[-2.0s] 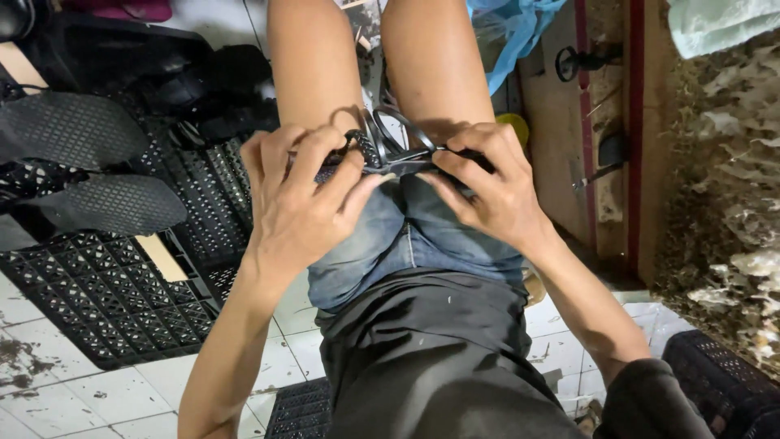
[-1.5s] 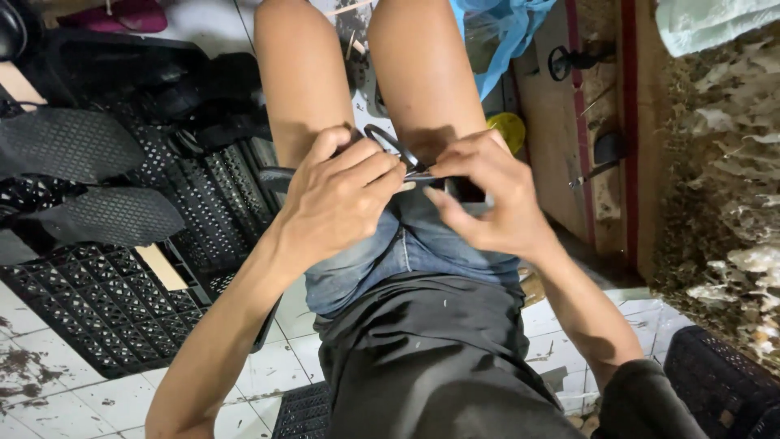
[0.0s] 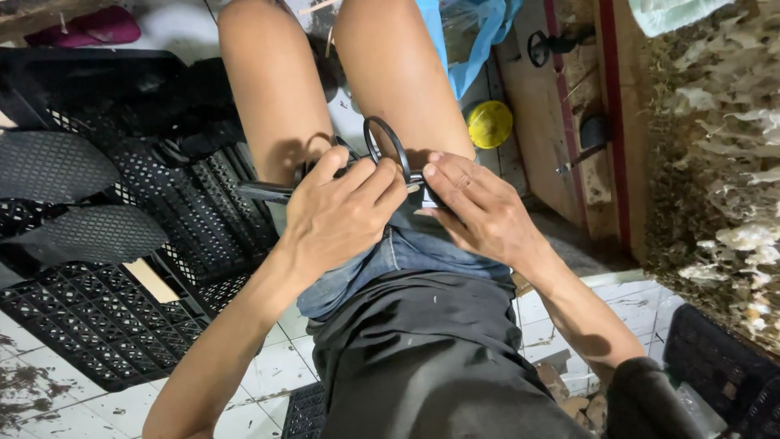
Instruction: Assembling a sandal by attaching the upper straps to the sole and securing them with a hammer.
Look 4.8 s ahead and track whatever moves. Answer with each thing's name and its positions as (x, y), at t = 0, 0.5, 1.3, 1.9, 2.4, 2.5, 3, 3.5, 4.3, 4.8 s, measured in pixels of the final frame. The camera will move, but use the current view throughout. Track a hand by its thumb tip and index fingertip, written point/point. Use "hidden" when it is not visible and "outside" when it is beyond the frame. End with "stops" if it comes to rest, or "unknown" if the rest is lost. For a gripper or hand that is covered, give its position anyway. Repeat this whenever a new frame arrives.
black strappy block-heel sandal: (366, 177) (354, 181) (337, 125) (434, 137) (438, 144) (440, 142) (384, 163) (377, 172) (364, 217) (375, 232)
left hand: (377, 186)/(399, 174) (371, 192)/(392, 175) (373, 204)/(347, 202) (431, 261)/(370, 222) (427, 261)/(375, 216) (419, 256)/(377, 218) (373, 238)/(371, 245) (376, 242)/(331, 224) (366, 250)/(364, 244) (400, 269)/(390, 249)
right hand: (423, 204)/(423, 172) (411, 204)/(404, 172) (439, 201)/(455, 147) (445, 236)/(422, 171) (453, 234)/(447, 192) (448, 237)/(445, 198) (433, 244)/(430, 209) (417, 230)/(418, 236) (390, 254)/(415, 250) (395, 242)/(424, 203)

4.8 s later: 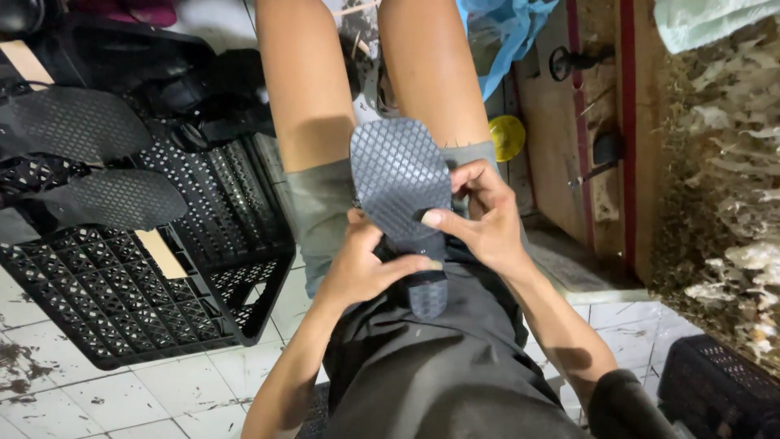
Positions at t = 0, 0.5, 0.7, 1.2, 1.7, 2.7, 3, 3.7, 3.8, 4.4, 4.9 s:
black strappy block-heel sandal: (407, 210) (421, 215) (423, 219) (434, 225) (439, 235) (378, 186) (370, 179) (374, 162) (374, 167) (376, 158) (382, 161)
rusty cobbler's hammer: hidden hidden hidden hidden hidden hidden hidden (478, 100) (483, 104) (491, 120) (497, 138)
left hand: (429, 246)/(420, 227) (445, 255)/(433, 221) (445, 260)/(427, 224) (438, 241)/(406, 243) (422, 212)/(399, 230) (360, 149)/(363, 91) (372, 153)/(361, 89) (384, 145)/(370, 75) (379, 152)/(367, 82) (377, 177)/(369, 79) (392, 172)/(375, 79)
right hand: (425, 222)/(456, 187) (423, 217)/(439, 159) (422, 212)/(444, 175) (437, 212)/(449, 185) (443, 213)/(454, 202) unknown

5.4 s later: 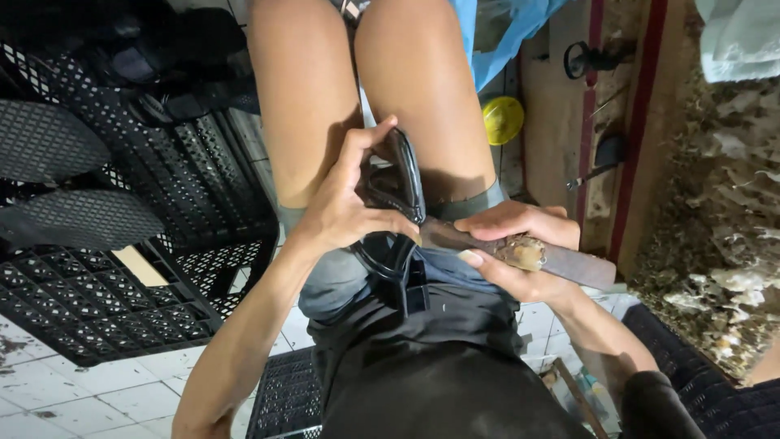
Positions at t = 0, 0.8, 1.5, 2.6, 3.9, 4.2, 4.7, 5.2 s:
black strappy block-heel sandal: (400, 226) (426, 300) (430, 360) (382, 352) (460, 402) (413, 258) (396, 235) (393, 230)
rusty cobbler's hammer: (522, 252) (662, 390) outside (614, 394) (649, 414) (546, 383) (562, 399) (532, 325)
left hand: (415, 235)/(389, 118) (448, 327)/(430, 253) (458, 415)/(446, 329) (410, 391)/(376, 304) outside/(465, 379) (520, 385)/(497, 323) (450, 323)/(407, 249) (433, 304)/(428, 258)
right hand: (466, 252)/(471, 231) (566, 396)/(579, 350) outside/(532, 438) (530, 394)/(535, 358) outside/(561, 389) (495, 368)/(510, 339) (503, 383)/(511, 359) (481, 328)/(485, 305)

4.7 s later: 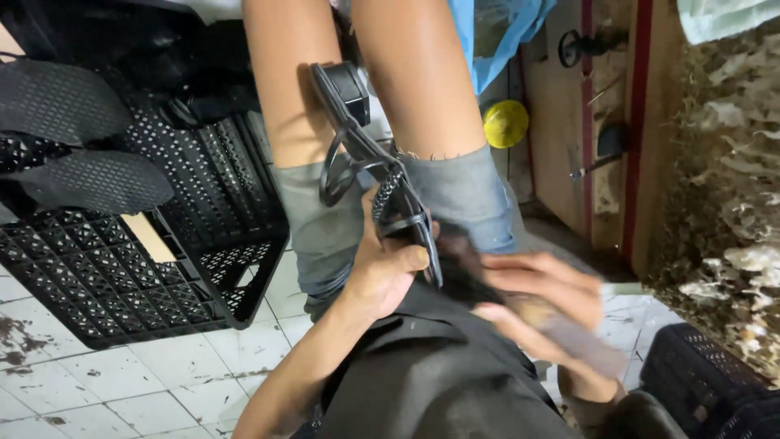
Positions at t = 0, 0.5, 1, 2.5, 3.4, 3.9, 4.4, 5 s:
black strappy block-heel sandal: (378, 171) (378, 177) (376, 168) (396, 188) (380, 186) (379, 183) (384, 184) (389, 181)
rusty cobbler's hammer: (536, 315) (511, 254) (500, 232) (478, 259) (466, 251) (492, 220) (491, 223) (489, 207)
left hand: (430, 259)/(390, 190) (416, 247)/(414, 207) (404, 258)/(391, 187) (299, 170)/(362, 162) (387, 231)/(375, 127) (383, 239)/(392, 167) (384, 246)/(400, 185) (400, 234)/(397, 137)
right hand: (478, 305)/(485, 277) (460, 259)/(464, 239) (455, 252)/(452, 225) (439, 259)/(443, 238) (424, 270)/(435, 234) (456, 234)/(452, 217) (453, 238)/(450, 221) (447, 226)/(448, 211)

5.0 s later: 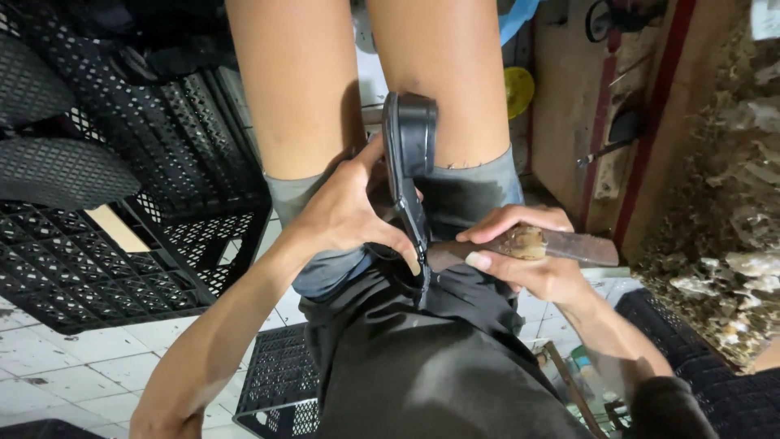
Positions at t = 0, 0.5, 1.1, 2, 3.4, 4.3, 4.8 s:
black strappy block-heel sandal: (407, 201) (417, 206) (423, 197) (421, 192) (414, 195) (411, 184) (407, 189)
rusty cobbler's hammer: (524, 243) (553, 251) (544, 273) (550, 235) (541, 216) (528, 182) (559, 197)
left hand: (420, 266)/(416, 146) (433, 278)/(363, 108) (439, 271)/(385, 110) (426, 244)/(386, 102) (411, 216)/(411, 90) (402, 197)/(410, 97) (400, 194)/(403, 74)
right hand: (473, 259)/(475, 242) (496, 267)/(497, 239) (493, 279)/(496, 260) (500, 250)/(498, 228) (481, 227)/(485, 207) (463, 204)/(464, 175) (488, 213)/(488, 181)

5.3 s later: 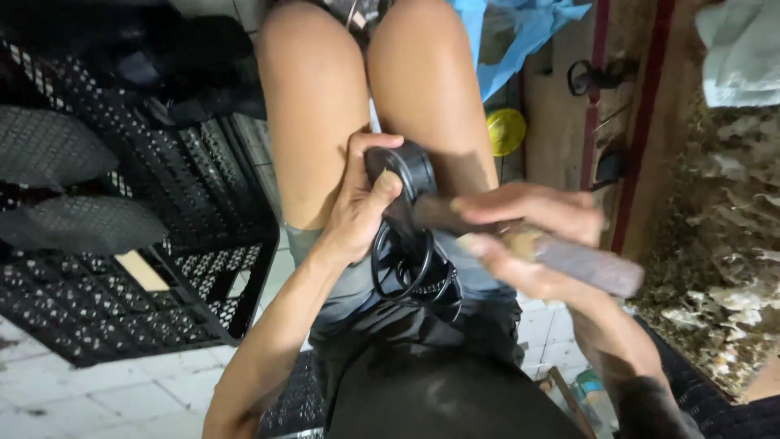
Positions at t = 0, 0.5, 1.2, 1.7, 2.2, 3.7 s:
black strappy block-heel sandal: (412, 226) (399, 239) (426, 348) (446, 341) (399, 382) (411, 251)
rusty cobbler's hammer: (524, 241) (496, 193) outside outside outside (498, 268)
left hand: (389, 177)/(392, 145) (383, 192)/(386, 155) (464, 383)/(453, 315) (479, 380)/(455, 310) (375, 379)/(390, 303) (377, 120)/(419, 149)
right hand: (468, 232)/(474, 217) (435, 205)/(435, 183) outside outside outside/(568, 392) (458, 247)/(451, 236)

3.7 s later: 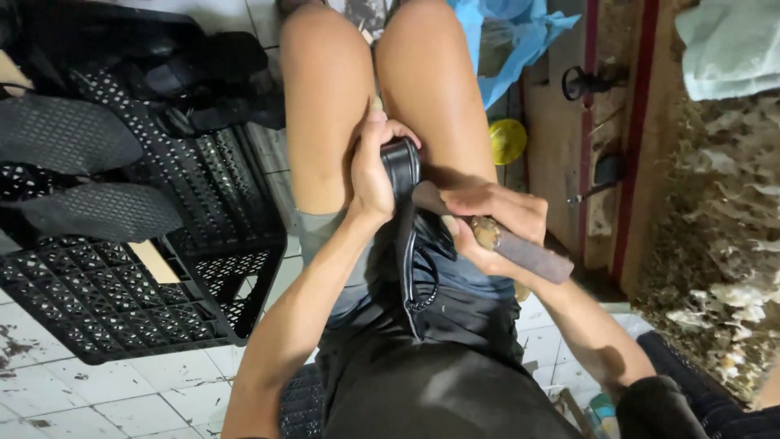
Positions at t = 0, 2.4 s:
black strappy block-heel sandal: (407, 232) (433, 222)
left hand: (375, 107)/(415, 137) (434, 175)/(414, 72)
right hand: (447, 215)/(441, 204) outside

